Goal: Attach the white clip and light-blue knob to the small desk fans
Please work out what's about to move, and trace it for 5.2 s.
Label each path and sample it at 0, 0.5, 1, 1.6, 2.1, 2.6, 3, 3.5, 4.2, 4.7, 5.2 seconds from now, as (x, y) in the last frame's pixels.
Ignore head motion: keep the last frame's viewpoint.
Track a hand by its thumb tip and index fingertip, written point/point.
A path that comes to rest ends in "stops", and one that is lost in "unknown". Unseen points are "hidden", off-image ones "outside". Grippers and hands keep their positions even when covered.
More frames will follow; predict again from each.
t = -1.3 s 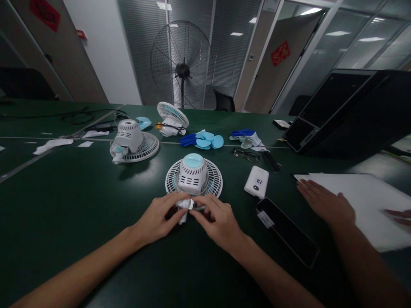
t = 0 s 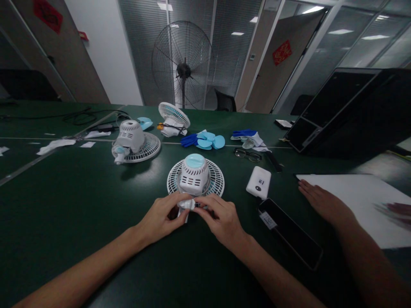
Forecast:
right hand: (197, 210)/(194, 202) (195, 205)/(196, 216) (196, 209)/(194, 203) (198, 209)/(194, 204) (198, 212)/(194, 203) (196, 211)/(196, 202) (196, 202)/(197, 217) (195, 206)/(196, 211) (196, 209)/(195, 201) stops

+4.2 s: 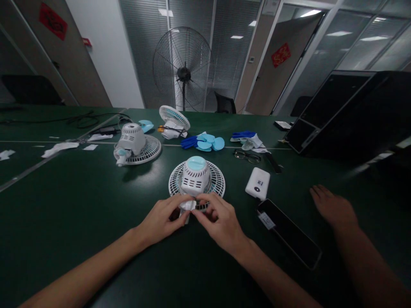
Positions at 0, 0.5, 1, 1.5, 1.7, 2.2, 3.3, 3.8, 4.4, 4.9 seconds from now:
white desk fan with light-blue cap: (196, 179) (196, 179) (196, 179) (196, 179) (196, 179) (196, 179) (193, 182) (133, 176) (35, 166) (44, 168)
left hand: (187, 213)/(193, 200) (187, 214)/(193, 200) (187, 213)/(193, 200) (187, 213)/(193, 200) (186, 213)/(192, 199) (187, 215)/(194, 202) (180, 209)/(183, 198) unknown
right hand: (195, 210)/(195, 202) (194, 213)/(193, 203) (196, 213)/(193, 203) (195, 213)/(193, 204) (196, 212)/(194, 209) (194, 205)/(195, 208) (198, 203)/(197, 217) (201, 200)/(201, 213) (200, 202)/(201, 215) (200, 203)/(200, 217)

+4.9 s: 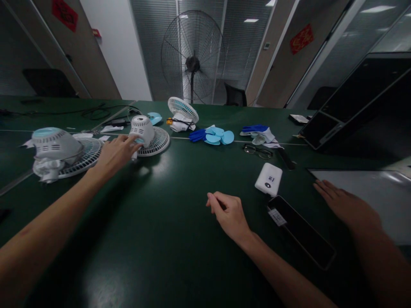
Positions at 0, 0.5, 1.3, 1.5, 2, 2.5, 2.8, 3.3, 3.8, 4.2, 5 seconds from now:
white desk fan without cap: (146, 136) (151, 142) (214, 189) (216, 187) stops
white plastic clip: hidden (143, 164) (144, 182) (138, 179) (151, 203) (167, 233) (179, 256) (183, 234) (189, 216) (190, 210) (189, 209)
light-blue knob screw: hidden (167, 159) (167, 159) (168, 170) (170, 206) (174, 257) (199, 232) (220, 211) (210, 211) (205, 210) (202, 208)
left hand: (140, 147)/(137, 138) (140, 150)/(140, 148) (193, 215)/(202, 206) (171, 197)/(174, 181) (173, 217)/(180, 225) (173, 230)/(184, 210) (175, 259)/(184, 234) (179, 235)/(182, 222) (181, 217)/(186, 205) (188, 217)/(191, 208) (187, 214)/(192, 205)
right hand: (209, 196)/(209, 209) (208, 196)/(208, 209) (214, 212)/(207, 211) (214, 211)/(207, 209) (187, 261)/(182, 243) (175, 269)/(163, 264) (201, 239)/(194, 226) (222, 217)/(221, 210) (213, 221)/(216, 214) (209, 220)/(210, 214) (205, 216)/(205, 213)

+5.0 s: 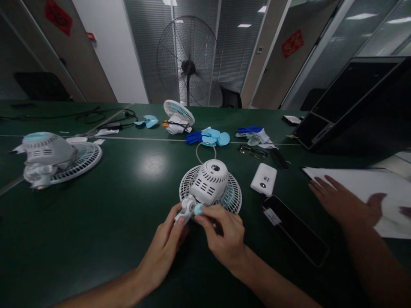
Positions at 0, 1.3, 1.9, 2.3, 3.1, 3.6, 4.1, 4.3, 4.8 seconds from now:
white plastic clip: (185, 210) (189, 216) (188, 221) stops
light-blue knob screw: (198, 210) (194, 210) (192, 213) stops
left hand: (183, 216)/(188, 207) (188, 218)/(188, 197) (188, 221)/(197, 207) stops
right hand: (200, 218)/(201, 214) (201, 215)/(197, 214) (206, 219)/(193, 221) (205, 220)/(193, 222) (197, 218)/(200, 219) (202, 219)/(198, 215) (205, 220)/(197, 215) (199, 219)/(202, 220) (199, 219)/(203, 221)

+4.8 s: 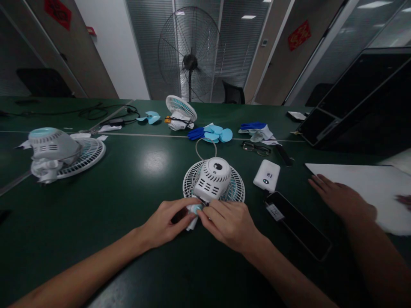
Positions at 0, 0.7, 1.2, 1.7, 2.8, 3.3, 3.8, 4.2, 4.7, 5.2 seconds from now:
right hand: (202, 213)/(206, 216) (206, 216)/(195, 215) (207, 217)/(195, 216) (204, 216)/(195, 216) (205, 214)/(202, 212) (204, 215)/(204, 215) (201, 212)/(201, 211) (209, 216)/(198, 209) (206, 214)/(204, 211) (206, 215)/(203, 211)

